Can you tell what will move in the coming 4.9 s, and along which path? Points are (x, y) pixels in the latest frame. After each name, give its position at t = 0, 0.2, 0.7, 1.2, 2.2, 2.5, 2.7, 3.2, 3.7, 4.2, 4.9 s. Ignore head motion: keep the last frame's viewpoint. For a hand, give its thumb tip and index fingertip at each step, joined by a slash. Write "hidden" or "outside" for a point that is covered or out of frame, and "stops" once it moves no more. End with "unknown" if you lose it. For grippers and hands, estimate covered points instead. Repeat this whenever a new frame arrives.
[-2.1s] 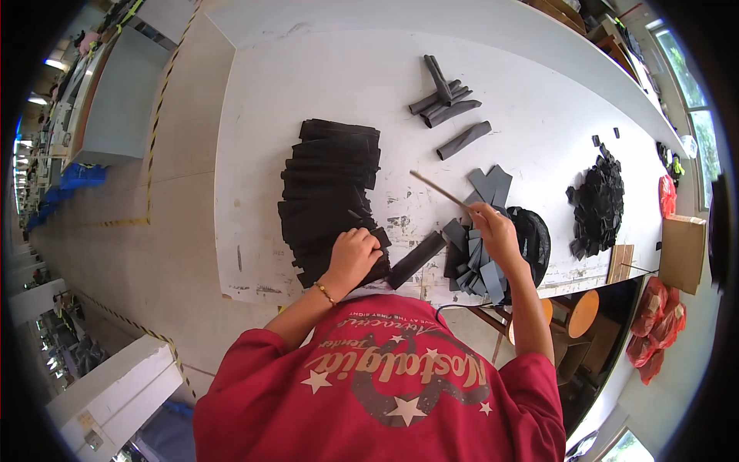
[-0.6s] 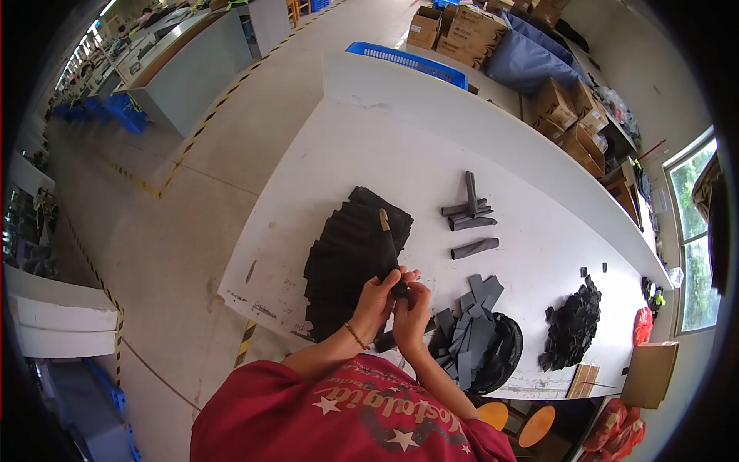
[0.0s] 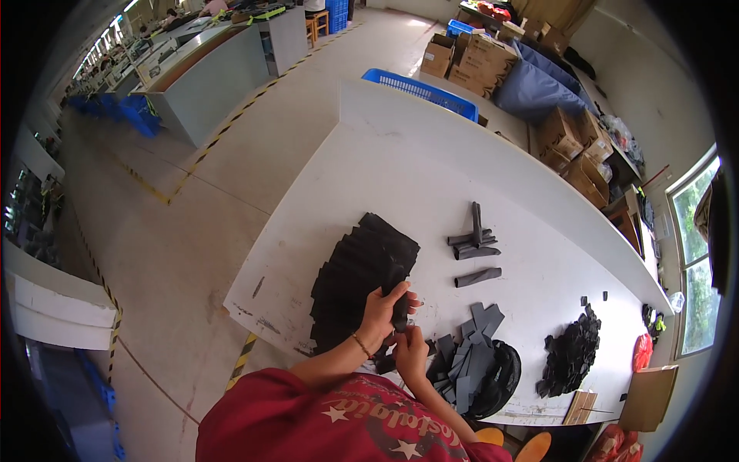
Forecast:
wooden stick: (403, 328) (393, 332) (414, 293) (447, 256) (512, 226) (472, 264) (484, 322) (500, 364) (436, 337) (397, 316) (410, 365)
dark fabric tube: (400, 305) (390, 302) (388, 285) (426, 295) (460, 272) (456, 228) stops
dark fabric tube: (390, 362) (390, 362) (390, 362) (390, 362) (390, 362) (414, 354) (419, 352) (428, 352) (423, 323) (396, 312) (389, 308)
left hand: (405, 284)/(408, 285) (392, 274)/(395, 280) (367, 247)/(374, 252) (431, 301)/(428, 312) (430, 283)/(428, 292) (417, 359)/(412, 353) (417, 355)/(416, 351) (428, 351)/(428, 348) (429, 317)/(423, 287) (401, 296)/(406, 293) (379, 257)/(389, 265)
right hand: (401, 333)/(402, 332) (395, 348)/(394, 352) (402, 323)/(414, 313) (443, 283)/(445, 285) (476, 246)/(483, 246) (479, 292)/(480, 293) (497, 346)/(498, 340) (518, 373)/(517, 369) (438, 362)/(436, 349) (405, 344)/(406, 338) (424, 407)/(424, 406)

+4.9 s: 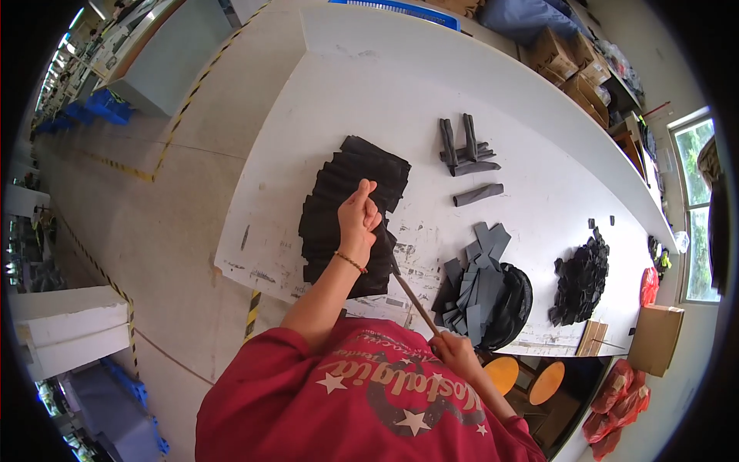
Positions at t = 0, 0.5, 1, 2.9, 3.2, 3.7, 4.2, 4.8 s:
wooden stick: (413, 298) (448, 207) (457, 193) (426, 221) (412, 221) (362, 190) (379, 247) (395, 257)
dark fabric tube: (382, 237) (400, 236) (418, 239) (441, 99) stops
dark fabric tube: hidden hidden hidden (366, 203) (370, 211) (363, 197) (369, 215) (384, 223)
left hand: (361, 181)/(374, 189) (378, 195)/(386, 199) (432, 241)/(426, 250) (369, 205)/(368, 203) (404, 225)/(407, 219) (365, 203)/(373, 199) (366, 189)/(372, 192) (373, 197)/(390, 208)
right hand: (433, 345)/(433, 343) (423, 240)/(427, 240) (435, 232)/(436, 233) (459, 236)/(455, 230) (418, 229)/(411, 213) (385, 238)/(388, 222) (382, 267)/(381, 269) (400, 278)/(396, 281)

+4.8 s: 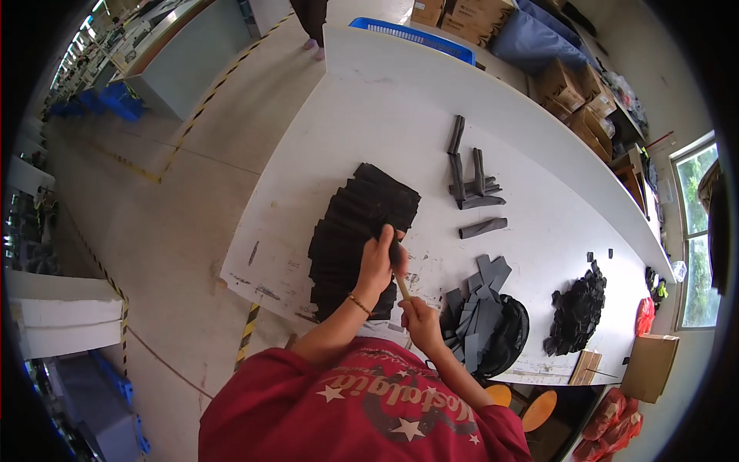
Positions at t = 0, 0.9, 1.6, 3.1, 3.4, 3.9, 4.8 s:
wooden stick: (402, 284) (406, 275) (405, 313) (447, 209) (477, 207) (502, 148) (424, 272)
dark fabric tube: (395, 252) (394, 227) (380, 246) (413, 253) (423, 269) (447, 133) (426, 123)
left hand: (387, 227)/(401, 238) (378, 201)/(397, 214) (315, 167)/(335, 177) (419, 227)/(421, 232) (426, 249)/(423, 262) (372, 250)/(365, 247) (386, 260)/(383, 257)
right hand: (405, 305)/(401, 308) (414, 311)/(408, 316) (421, 349)/(417, 355) (426, 255)/(428, 254) (439, 243)/(442, 244) (494, 183)/(496, 183) (443, 280)/(438, 270)

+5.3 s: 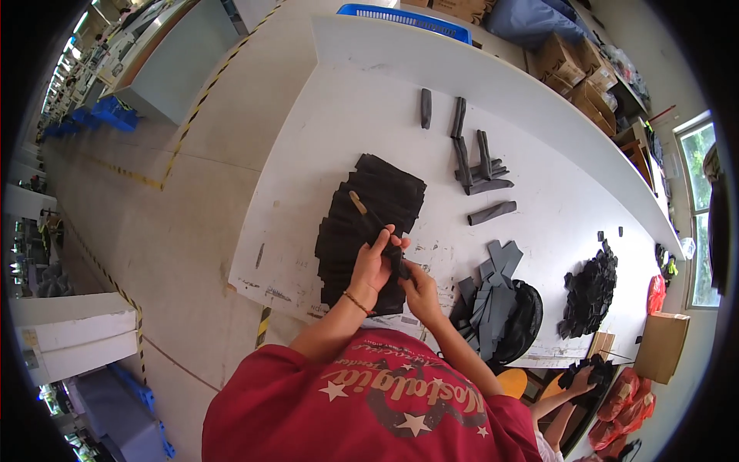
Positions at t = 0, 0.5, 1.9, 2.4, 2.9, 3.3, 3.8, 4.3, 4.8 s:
wooden stick: (379, 230) (401, 290) (443, 251) (453, 242) (525, 221) (557, 222) (509, 232) (537, 168) (441, 265)
dark fabric tube: (385, 240) (387, 255) (422, 259) (424, 265) (469, 273) (477, 266) (457, 273) (491, 184) (488, 186)
left hand: (385, 231)/(392, 227) (384, 213)/(388, 217) (413, 216)/(421, 225) (415, 226)/(420, 238) (462, 292)/(456, 303) (421, 332)/(403, 341) (475, 249)/(474, 253) (389, 248)/(382, 245) (387, 249)/(384, 246)
right hand: (402, 280)/(403, 264) (412, 315)/(409, 310) (446, 283)/(451, 281) (441, 279)/(444, 277) (494, 259)/(490, 264) (523, 247)/(512, 252) (475, 263)/(471, 267) (517, 209)/(512, 211) (476, 285)/(475, 279)

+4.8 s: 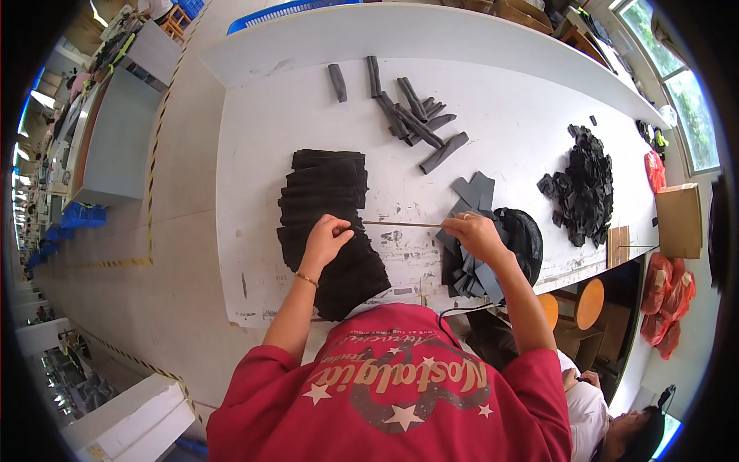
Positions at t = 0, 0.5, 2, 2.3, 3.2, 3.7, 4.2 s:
wooden stick: (406, 224) (402, 229) (378, 227) (386, 262) (401, 173) (390, 196) (413, 185)
dark fabric tube: (342, 228) (349, 230) (380, 236) (362, 232) (371, 239) (379, 233) (423, 240)
left hand: (350, 230)/(346, 229) (353, 234)/(351, 231) (367, 204)/(370, 202) (346, 184)/(351, 187) (353, 181)/(365, 189) (354, 188)/(365, 194) (429, 233)/(424, 242)
right hand: (451, 230)/(448, 225) (444, 232)/(439, 229) (397, 269)/(394, 273) (405, 295)/(398, 295) (408, 228)/(410, 230) (401, 241)/(404, 239) (425, 228)/(428, 227)

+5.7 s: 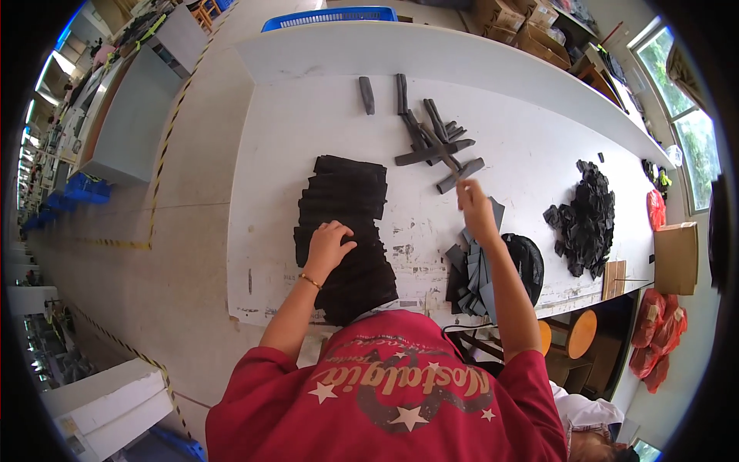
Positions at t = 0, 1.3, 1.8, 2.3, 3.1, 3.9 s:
wooden stick: (442, 152) (363, 236) (386, 266) (416, 265) (401, 181) (485, 133)
dark fabric tube: hidden (358, 231) (369, 235) (392, 231) (398, 229) (454, 196)
left hand: (352, 238)/(347, 229) (355, 218)/(363, 210) (358, 209)/(364, 211) (355, 205)/(378, 207) (359, 202)/(373, 211) (396, 252)/(400, 269)
right hand: (460, 189)/(460, 188) (391, 262)/(389, 260) (398, 285)/(394, 281) (438, 306)/(432, 306) (403, 236)/(412, 238) (469, 182)/(467, 191)

